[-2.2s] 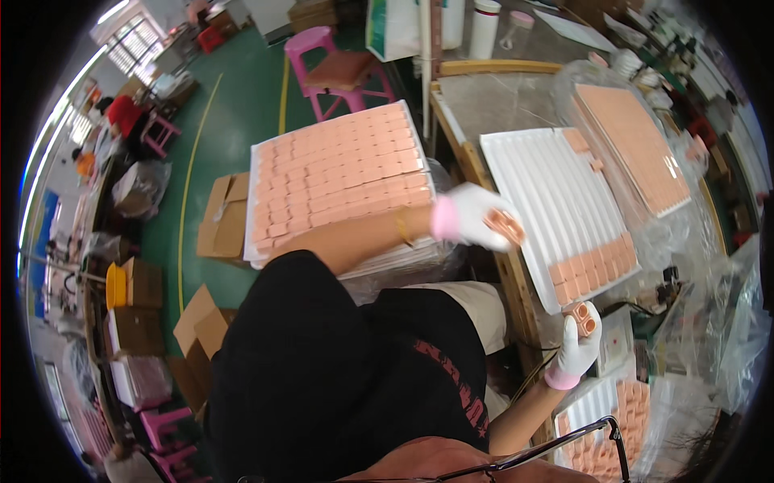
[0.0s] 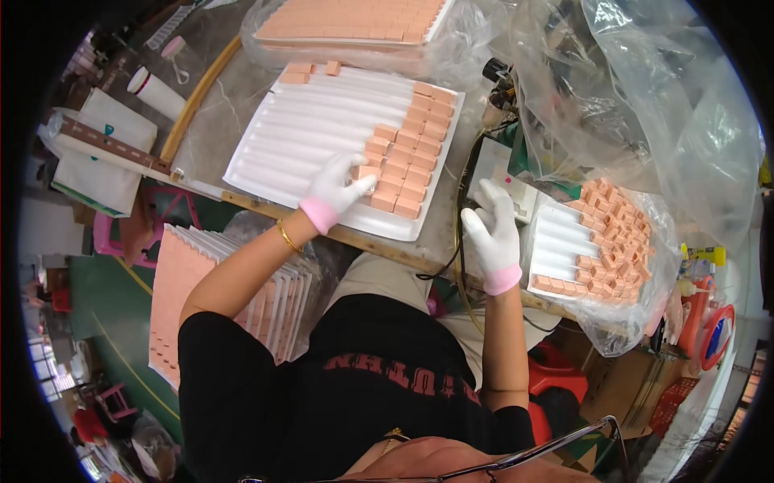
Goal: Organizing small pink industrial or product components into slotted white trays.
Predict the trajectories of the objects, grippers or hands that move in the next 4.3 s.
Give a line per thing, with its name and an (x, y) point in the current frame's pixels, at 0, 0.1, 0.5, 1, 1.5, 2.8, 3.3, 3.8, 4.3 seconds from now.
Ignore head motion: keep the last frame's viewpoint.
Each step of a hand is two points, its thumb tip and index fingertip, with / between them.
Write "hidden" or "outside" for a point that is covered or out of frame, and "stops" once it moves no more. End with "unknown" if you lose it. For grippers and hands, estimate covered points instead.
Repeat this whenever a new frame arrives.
small pink plastic cap: (333, 68) (333, 68) (333, 68) (333, 68) hidden (509, 213) hidden hidden hidden
pink plastic component: hidden hidden hidden hidden (578, 260) (528, 222) (514, 211) hidden hidden
left hand: (372, 176)/(367, 164) (371, 183)/(365, 166) (338, 128)/(352, 109) (339, 99)/(323, 86) (317, 80)/(312, 68) (499, 207)/(505, 202) (501, 203)/(511, 204) (325, 79)/(311, 65) (281, 77)/(270, 75)
right hand: (462, 217)/(480, 183) (463, 218)/(480, 186) (482, 232)/(500, 203) (583, 271)/(597, 255) (579, 274)/(589, 265) (524, 231)/(528, 227) (503, 218)/(518, 198) (520, 214)/(540, 203) (572, 283)/(581, 274)

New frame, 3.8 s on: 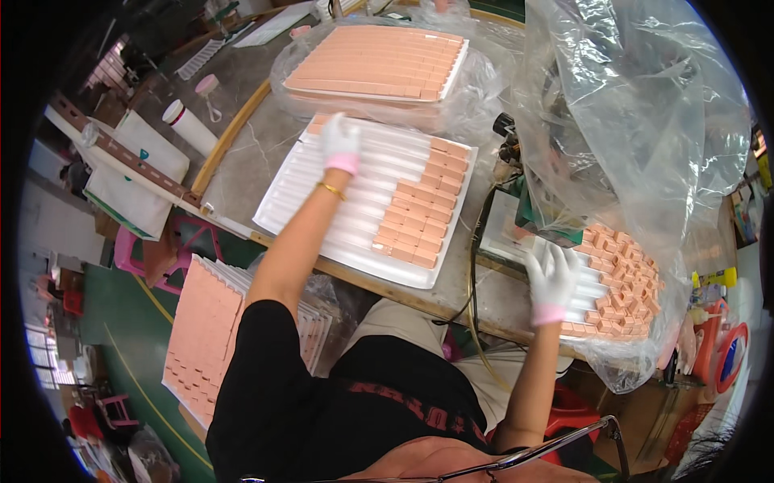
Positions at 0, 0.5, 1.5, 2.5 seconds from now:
pink plastic component: hidden (591, 313) (528, 272) hidden
left hand: (356, 127)/(343, 114) (314, 121)/(304, 119) (520, 264)/(523, 255) (351, 125)/(337, 119)
right hand: (533, 258)/(552, 247) (583, 322)/(592, 314) (531, 288)/(543, 268) (567, 291)/(578, 281)

